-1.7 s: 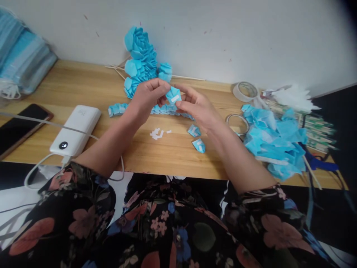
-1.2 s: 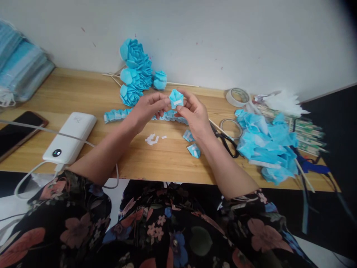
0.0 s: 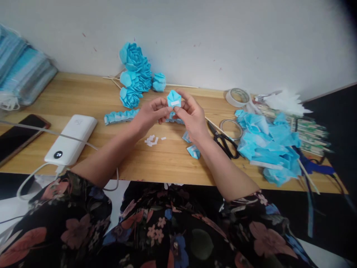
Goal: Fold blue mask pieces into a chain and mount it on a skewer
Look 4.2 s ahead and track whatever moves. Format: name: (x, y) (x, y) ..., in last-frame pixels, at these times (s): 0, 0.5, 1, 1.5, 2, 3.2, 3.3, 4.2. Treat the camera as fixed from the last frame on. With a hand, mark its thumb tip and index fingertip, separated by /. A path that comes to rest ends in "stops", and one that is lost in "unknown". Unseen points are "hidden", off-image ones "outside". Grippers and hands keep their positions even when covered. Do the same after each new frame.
left hand: (175, 109)/(169, 110) (171, 109)/(164, 112) (170, 111)/(164, 115) (171, 111)/(164, 115) (171, 112)/(164, 115) (168, 105)/(165, 102) (165, 102)/(163, 99) (169, 109)/(167, 112)
right hand: (173, 105)/(173, 90) (177, 107)/(174, 109) (173, 110)/(172, 112) (176, 109)/(172, 114) (176, 109)/(172, 114) (182, 100)/(182, 108) (183, 100)/(182, 107) (174, 109)/(172, 112)

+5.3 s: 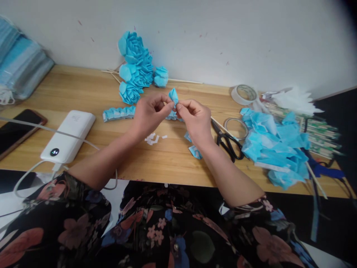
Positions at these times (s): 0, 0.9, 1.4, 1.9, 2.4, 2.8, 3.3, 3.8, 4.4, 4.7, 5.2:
small white tape backing strip: hidden hidden (177, 98) (171, 99) hidden hidden hidden hidden hidden (176, 105) (174, 103)
left hand: (173, 104)/(169, 109) (171, 105)/(169, 109) (164, 89)/(162, 101) (168, 103)/(164, 107) (172, 106)/(169, 111) (172, 110)/(166, 113) (172, 107)/(168, 111) (175, 108)/(172, 110) (169, 109)/(167, 114) (170, 106)/(169, 112) (169, 106)/(166, 109)
right hand: (176, 104)/(174, 109) (175, 107)/(173, 111) (181, 98)/(180, 106) (185, 97)/(180, 98) (176, 105)/(173, 107) (176, 107)/(173, 109) (180, 101)/(176, 101) (176, 105)/(179, 89) (175, 109)/(174, 91) (178, 105)/(177, 90) (182, 99)/(180, 90)

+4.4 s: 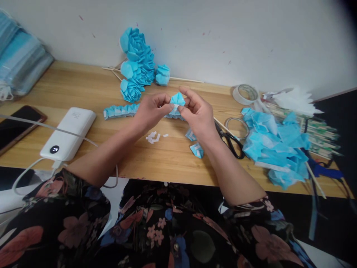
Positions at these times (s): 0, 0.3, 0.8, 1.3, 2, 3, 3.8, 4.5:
right hand: (177, 107)/(176, 89) (180, 104)/(179, 89) (184, 98)/(183, 89) (181, 105)/(176, 106) (181, 104)/(177, 108) (180, 106)/(176, 109) (181, 103)/(177, 108) (181, 103)/(179, 106)

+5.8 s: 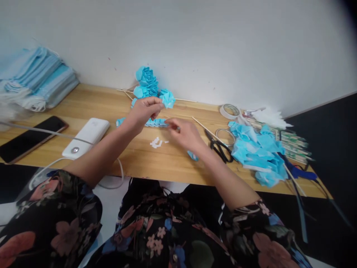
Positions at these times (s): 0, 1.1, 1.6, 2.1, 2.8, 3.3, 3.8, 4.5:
folded blue mask petal: (168, 99) (225, 103) (223, 112) (204, 119) (198, 123) stops
chain of folded blue mask pieces: (153, 123) (148, 122) (148, 122) (161, 124) (160, 124) (161, 125) (163, 125) (151, 120)
left hand: (164, 107)/(161, 109) (195, 119)/(194, 122) (192, 129)/(191, 129) (189, 119)/(189, 118) (189, 117)/(189, 118) (190, 119)/(190, 119) (193, 117)/(196, 114) (194, 115)/(200, 113)
right hand: (171, 130)/(163, 125) (230, 105)/(227, 111) (229, 112)/(226, 118) (209, 119)/(208, 124) (203, 124)/(204, 128) stops

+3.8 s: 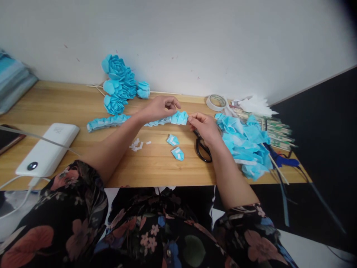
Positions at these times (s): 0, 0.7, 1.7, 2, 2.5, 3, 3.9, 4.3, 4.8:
chain of folded blue mask pieces: (145, 124) (129, 119) (130, 119) (130, 119) (133, 119) (132, 120) (131, 119) (142, 122) (153, 120)
left hand: (175, 112)/(179, 109) (176, 110)/(182, 107) (178, 117)/(183, 111) (178, 114)/(183, 108) (180, 116)/(184, 112) (182, 115)/(185, 110) (178, 116)/(184, 107) (172, 102)/(176, 94) (153, 119)/(157, 108)
right hand: (188, 118)/(187, 122) (187, 118)/(187, 122) (186, 118)/(187, 123) (191, 111)/(185, 109) (176, 123)/(177, 109) (181, 123)/(180, 108) (187, 121)/(185, 107) (189, 121)/(189, 106) (195, 119)/(194, 103)

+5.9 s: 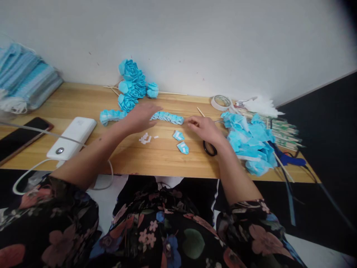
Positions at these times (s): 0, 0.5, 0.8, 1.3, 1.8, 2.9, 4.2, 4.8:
chain of folded blue mask pieces: (155, 115) (138, 113) stops
folded blue mask petal: (178, 136) (177, 135) (178, 135) (180, 129) (170, 125) (167, 116) stops
left hand: (155, 121)/(162, 111) (131, 151)/(138, 143) (106, 128)/(102, 108) (135, 124)/(135, 108) (169, 122)/(166, 124) (163, 118)/(159, 122) (164, 118)/(163, 121) (162, 118)/(164, 121)
right hand: (189, 124)/(184, 123) (184, 134)/(181, 134) (185, 134)/(184, 134) (182, 129)/(184, 128) (179, 123)/(170, 117) (171, 118)/(174, 125) (168, 119)/(165, 122) (169, 119)/(165, 122)

